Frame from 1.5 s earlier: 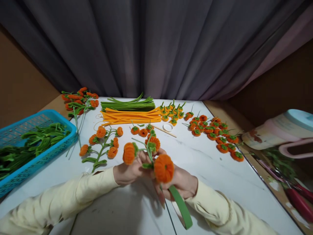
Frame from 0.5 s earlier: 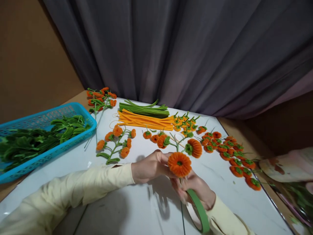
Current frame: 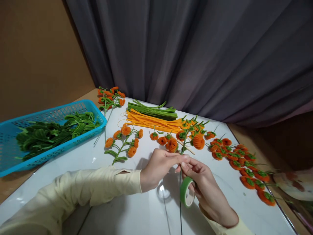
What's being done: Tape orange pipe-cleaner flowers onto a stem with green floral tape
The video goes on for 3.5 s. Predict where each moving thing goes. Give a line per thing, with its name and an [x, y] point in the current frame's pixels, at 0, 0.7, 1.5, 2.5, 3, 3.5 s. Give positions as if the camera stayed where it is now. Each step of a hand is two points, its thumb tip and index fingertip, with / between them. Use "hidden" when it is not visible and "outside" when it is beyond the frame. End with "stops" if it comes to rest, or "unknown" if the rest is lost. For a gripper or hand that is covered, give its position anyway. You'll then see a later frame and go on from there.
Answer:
orange flower sprig on wire stem: [183, 148] [182, 150] [183, 154] [185, 158] [181, 156] [175, 154]
green floral tape roll: [187, 191] [190, 198] [192, 201] [199, 203] [190, 200] hidden
left hand: [188, 156]/[183, 170] [190, 157]/[178, 177] [194, 166]/[192, 173] [202, 177]/[198, 181] [193, 178]/[195, 175] [187, 172]/[181, 180]
right hand: [179, 160]/[177, 170] [178, 164]/[176, 175] [179, 167]/[176, 177] [182, 181]/[178, 180] [175, 182]/[177, 182] unknown

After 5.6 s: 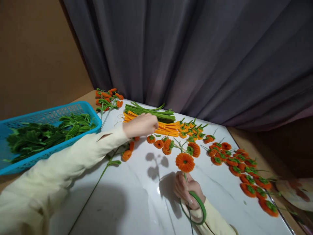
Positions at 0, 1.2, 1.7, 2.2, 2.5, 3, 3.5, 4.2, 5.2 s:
orange flower sprig on wire stem: [182, 157] [178, 156] [177, 155] [174, 153] [171, 157] [164, 166] [165, 161] [162, 164] [161, 160]
green floral tape roll: [193, 208] [194, 208] [192, 206] [192, 206] [190, 206] [189, 210] [188, 209] [186, 212] [184, 205]
single orange pipe-cleaner flower: [159, 144] [154, 148] [157, 149] stops
small green pipe-cleaner leaf: hidden hidden hidden [162, 151] [174, 164] [171, 175] [169, 172] [169, 177] [164, 172]
left hand: [155, 130]/[155, 132] [154, 141]/[157, 139] [148, 126]/[150, 126] [164, 147]/[162, 149] [171, 160]/[174, 166] [172, 167]/[178, 175] [175, 214]/[179, 215] [173, 175]/[172, 177] [162, 167]/[162, 167]
right hand: [182, 184]/[183, 190] [182, 181]/[179, 187] [179, 179]/[178, 185] [179, 178]/[176, 183] [175, 179]/[171, 183] [172, 183]/[164, 183] [169, 182]/[163, 185] [170, 186]/[163, 187] [168, 179]/[158, 175]

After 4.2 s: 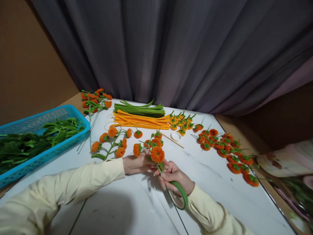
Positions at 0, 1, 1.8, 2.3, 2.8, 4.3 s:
orange flower sprig on wire stem: [153, 155] [153, 152] [151, 153] [151, 152] [150, 152] [164, 155]
green floral tape roll: [178, 195] [176, 189] [173, 190] [172, 189] [172, 189] [189, 208]
small green pipe-cleaner leaf: [161, 166] [157, 163] [155, 163] [155, 165] [154, 166] hidden
left hand: [163, 164]/[164, 166] [154, 159]/[155, 159] [153, 165]/[156, 161] [156, 159]/[153, 163] [156, 161]/[151, 162] [171, 170]/[167, 166]
right hand: [162, 174]/[156, 176] [159, 169]/[151, 167] [156, 168]/[154, 171] [157, 166]/[154, 169] [157, 164]/[152, 170] [173, 183]/[173, 196]

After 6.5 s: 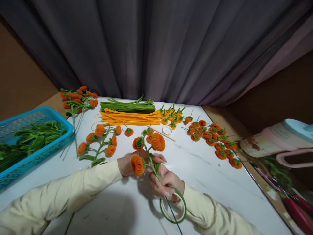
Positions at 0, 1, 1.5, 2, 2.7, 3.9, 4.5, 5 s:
orange flower sprig on wire stem: [148, 155] [150, 149] [150, 149] [150, 149] [151, 150] stops
green floral tape roll: [173, 205] [172, 190] [173, 189] [174, 189] stops
left hand: [150, 168]/[157, 165] [157, 161]/[149, 163] [156, 158]/[147, 164] [157, 158]/[148, 165] [157, 160]/[149, 165] [158, 161]/[148, 169] [157, 162]/[152, 165] [160, 165]/[156, 166]
right hand: [157, 185]/[156, 178] [155, 164]/[154, 171] [154, 165]/[151, 170] [154, 166]/[154, 169] [154, 168]/[157, 170] [154, 166]/[158, 173] [157, 169]/[159, 171] [157, 168]/[159, 170]

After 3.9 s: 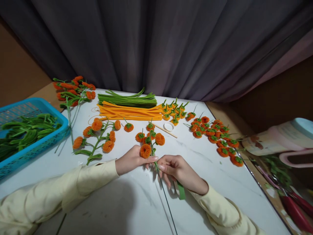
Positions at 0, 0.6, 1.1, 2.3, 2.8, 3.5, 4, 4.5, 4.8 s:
orange flower sprig on wire stem: [152, 148] [152, 150] [152, 149] [161, 148] [166, 135] [158, 141] stops
green floral tape roll: [179, 187] [181, 188] [179, 188] [193, 217] [190, 190] [186, 193] stops
small green pipe-cleaner leaf: hidden hidden hidden [172, 157] [174, 146] [166, 151] [166, 152] [168, 153] [169, 154]
left hand: [159, 159]/[148, 167] [159, 160]/[153, 163] [162, 164]/[157, 164] unknown
right hand: [156, 164]/[159, 172] [159, 168]/[160, 169] [159, 166]/[161, 168] [173, 187]/[166, 187] [172, 153]/[172, 161] [168, 160]/[166, 169] [168, 158]/[169, 170] [167, 159]/[168, 169] [168, 161]/[169, 171]

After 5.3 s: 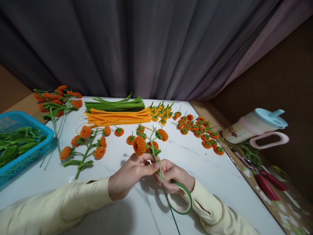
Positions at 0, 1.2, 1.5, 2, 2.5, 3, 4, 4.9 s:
orange flower sprig on wire stem: [151, 145] [149, 134] [149, 134] [150, 135] [149, 132] [147, 134] [149, 143] [146, 134]
green floral tape roll: [179, 197] [165, 184] [166, 184] [170, 184] [170, 178] [170, 178] [176, 204] [163, 182]
small green pipe-cleaner leaf: [157, 153] hidden hidden hidden hidden hidden [154, 171] hidden
left hand: [164, 166]/[161, 167] [159, 143]/[161, 151] [156, 141]/[163, 140] [158, 145]/[164, 147] [156, 140]/[160, 142] [154, 141]/[153, 144] [155, 163]/[160, 167] [157, 141]/[155, 144]
right hand: [159, 179]/[162, 182] [151, 149]/[153, 160] [149, 149]/[149, 161] [151, 152]/[152, 163] [150, 150]/[154, 159] [147, 150]/[154, 157] [156, 184]/[154, 188] [145, 149]/[151, 157]

